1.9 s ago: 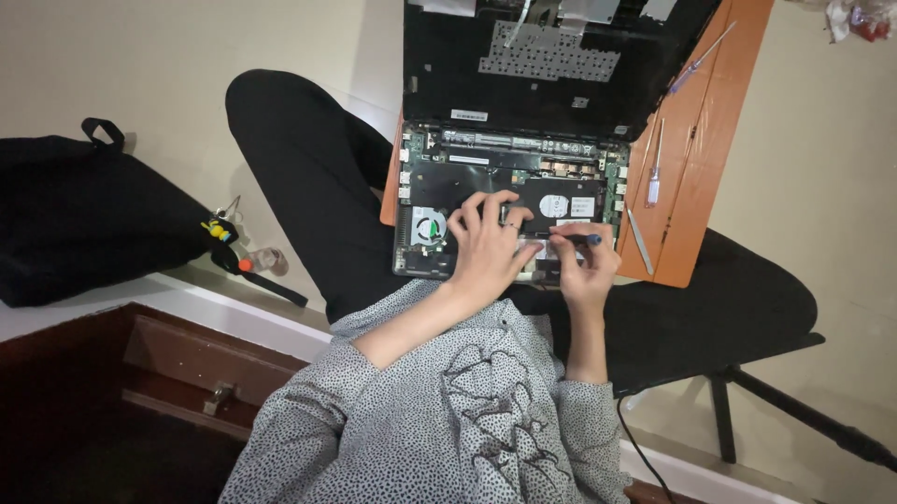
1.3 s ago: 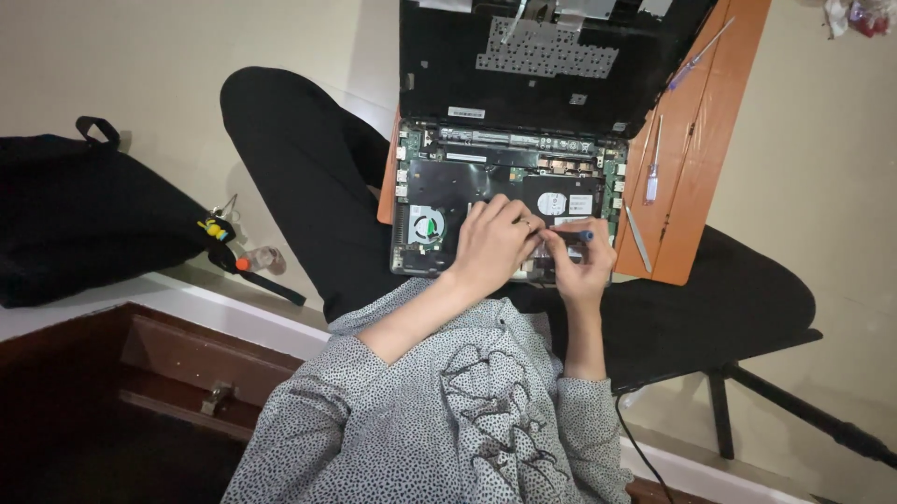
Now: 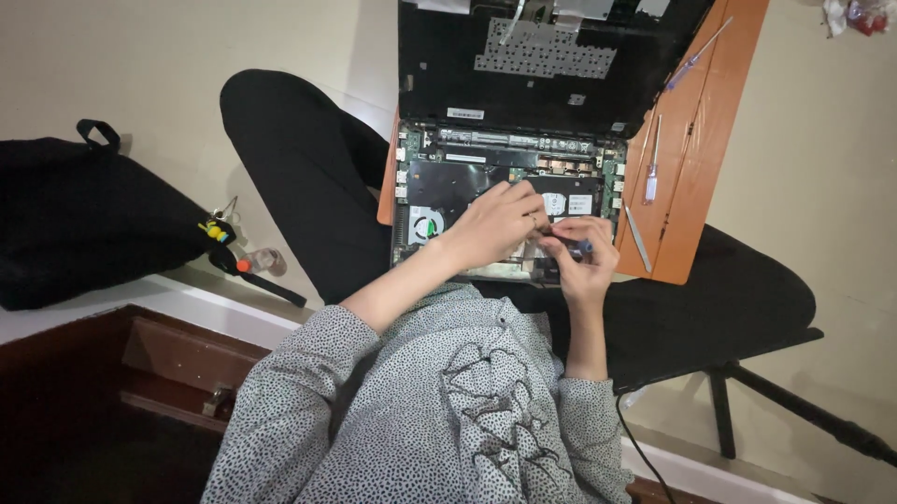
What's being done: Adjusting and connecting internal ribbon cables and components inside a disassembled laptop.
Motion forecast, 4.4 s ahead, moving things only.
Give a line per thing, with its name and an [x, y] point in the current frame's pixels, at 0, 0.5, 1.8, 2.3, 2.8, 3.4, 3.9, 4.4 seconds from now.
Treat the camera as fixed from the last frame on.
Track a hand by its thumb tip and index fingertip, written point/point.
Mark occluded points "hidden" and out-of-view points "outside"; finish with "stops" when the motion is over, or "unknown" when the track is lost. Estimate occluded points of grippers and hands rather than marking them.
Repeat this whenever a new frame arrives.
left hand: [534, 231]/[531, 225] [537, 235]/[526, 226] [535, 238]/[529, 228] [538, 230]/[527, 227] [527, 212]/[538, 218] [526, 206]/[541, 207] stops

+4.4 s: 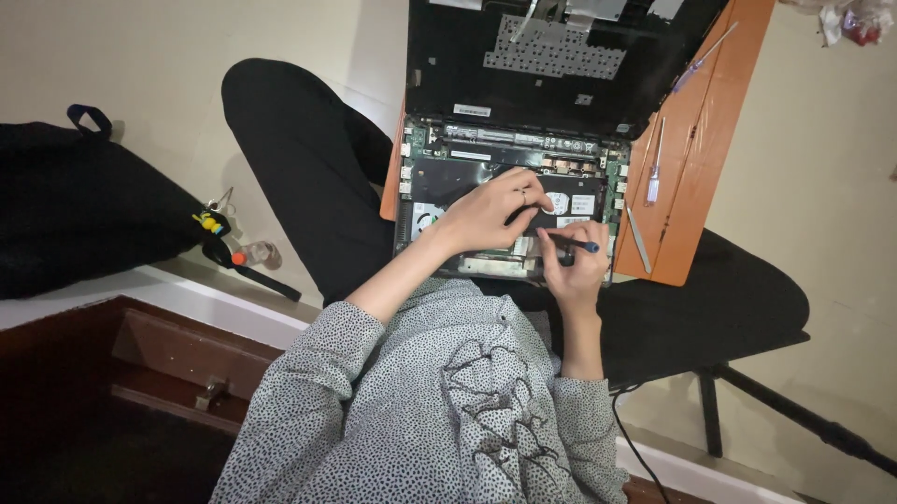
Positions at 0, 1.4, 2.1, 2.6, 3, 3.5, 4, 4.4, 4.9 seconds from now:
black precision screwdriver with blue cap: [569, 241] [657, 212] hidden hidden hidden hidden hidden hidden hidden
screwdriver with clear purple handle: [656, 169] [656, 169] [656, 169] [656, 169] [710, 155] [589, 196] [591, 185] [565, 196] [532, 204]
left hand: [531, 213]/[544, 211] [555, 234]/[568, 203] [554, 230]/[560, 219] [553, 227]/[555, 216] [549, 214]/[546, 209] [512, 178]/[534, 167] [476, 170]/[498, 177] [437, 192]/[446, 197] [475, 196]/[468, 177]
right hand: [541, 229]/[549, 236] [632, 188]/[644, 210] [695, 202]/[696, 205] [655, 189]/[669, 187] [692, 181]/[712, 182] [594, 187]/[603, 180] [584, 179]/[616, 155] [563, 191]/[565, 176] [521, 204]/[523, 201]

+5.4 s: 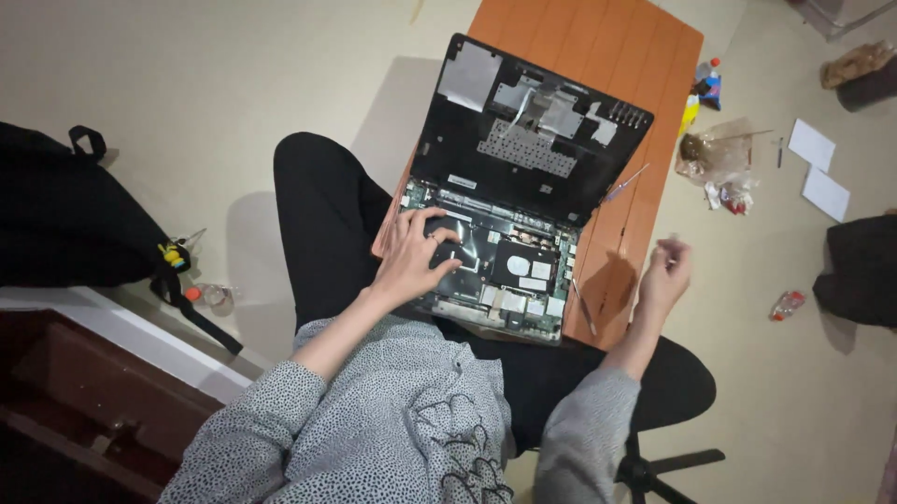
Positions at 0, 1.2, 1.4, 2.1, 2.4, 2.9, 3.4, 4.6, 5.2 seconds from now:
screwdriver with clear purple handle: [670, 249] [633, 236] [636, 238] [632, 232] [633, 232] [639, 237] [669, 252] [506, 308] [501, 305]
right hand: [663, 247]/[665, 242] [626, 231]/[630, 235] [625, 230]/[631, 236] [628, 229]/[629, 238] [628, 226]/[630, 231] [623, 231]/[637, 226] [654, 247]/[671, 250] [490, 273]/[500, 271] [486, 276]/[492, 269]

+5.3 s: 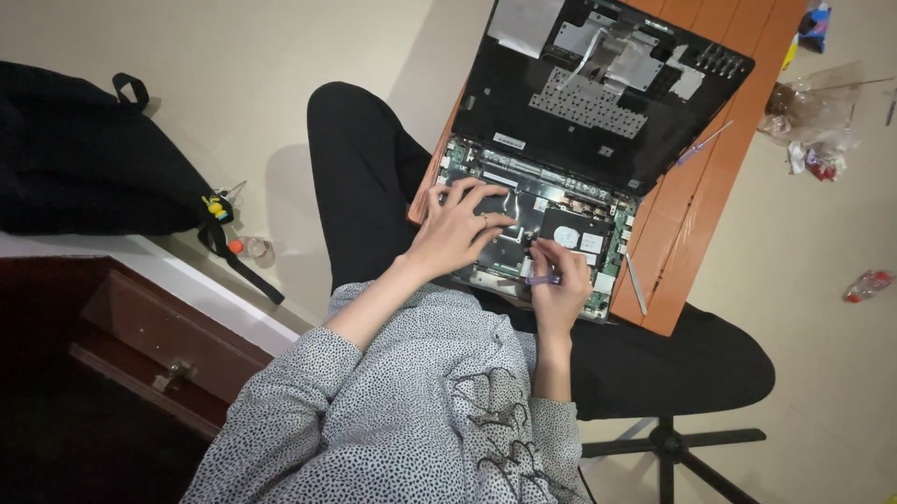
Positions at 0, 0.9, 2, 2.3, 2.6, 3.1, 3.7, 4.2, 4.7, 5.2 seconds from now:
screwdriver with clear purple handle: [547, 280] [547, 286] [484, 295] [480, 297] [480, 299] [481, 303] [482, 307] [491, 305] stops
left hand: [498, 231]/[507, 223] [498, 231]/[505, 220] [499, 240]/[507, 185] [499, 241]/[507, 183] [499, 238]/[507, 184] [497, 236]/[502, 190] stops
right hand: [531, 249]/[539, 243] [528, 255]/[533, 252] [478, 261]/[479, 261] [478, 265]/[474, 263] [483, 267]/[475, 263] [489, 273]/[475, 264] [483, 284]/[472, 265] [486, 269]/[493, 256] stops

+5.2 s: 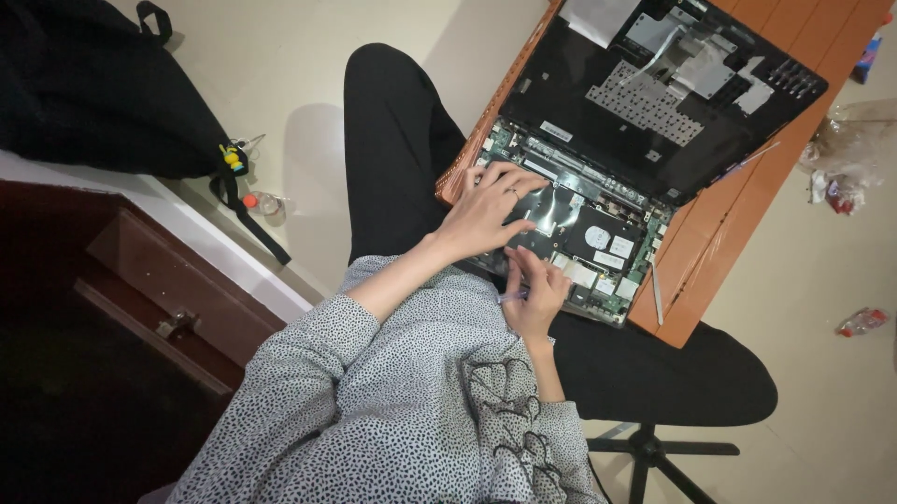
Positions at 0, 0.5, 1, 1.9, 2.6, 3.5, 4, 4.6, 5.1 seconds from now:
screwdriver with clear purple handle: [516, 294] [517, 293] [513, 273] [546, 267] [573, 275] [566, 295] [578, 306] [669, 355] [675, 340]
left hand: [531, 226]/[542, 184] [533, 224]/[544, 185] [530, 224]/[544, 185] [533, 223]/[545, 184] [554, 250]/[551, 245] [565, 243]/[552, 239] [565, 229]/[556, 235] [570, 245]/[562, 242] [566, 244]/[557, 244]
right hand: [514, 260]/[519, 247] [507, 259]/[511, 255] [504, 253]/[507, 252] [532, 256]/[533, 257] [555, 245]/[556, 249] [561, 264]/[564, 261] [595, 273]/[595, 265] [718, 365]/[676, 323] [726, 344]/[680, 314]

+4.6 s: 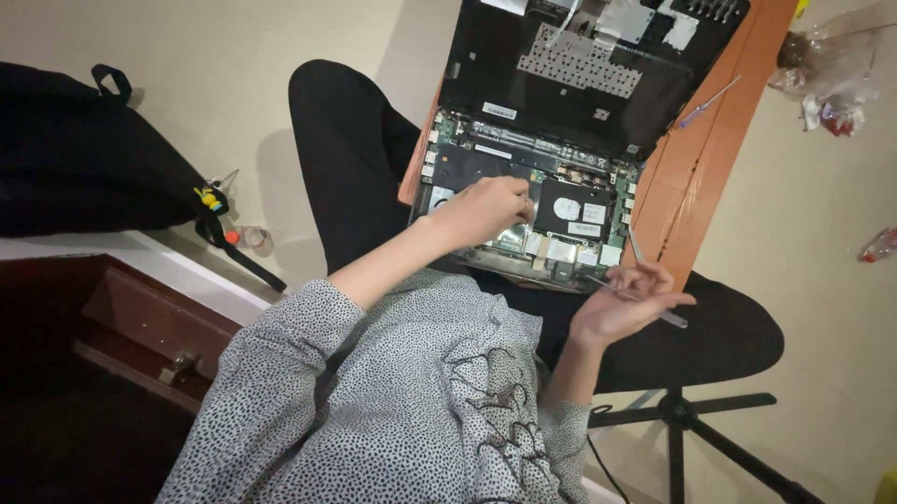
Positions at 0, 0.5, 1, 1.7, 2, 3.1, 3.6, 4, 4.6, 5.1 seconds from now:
screwdriver with clear purple handle: [645, 304] [650, 289] [578, 244] [568, 241] stops
right hand: [692, 302]/[645, 271] [698, 280]/[650, 262] [554, 236]/[561, 230] [545, 233]/[549, 229] stops

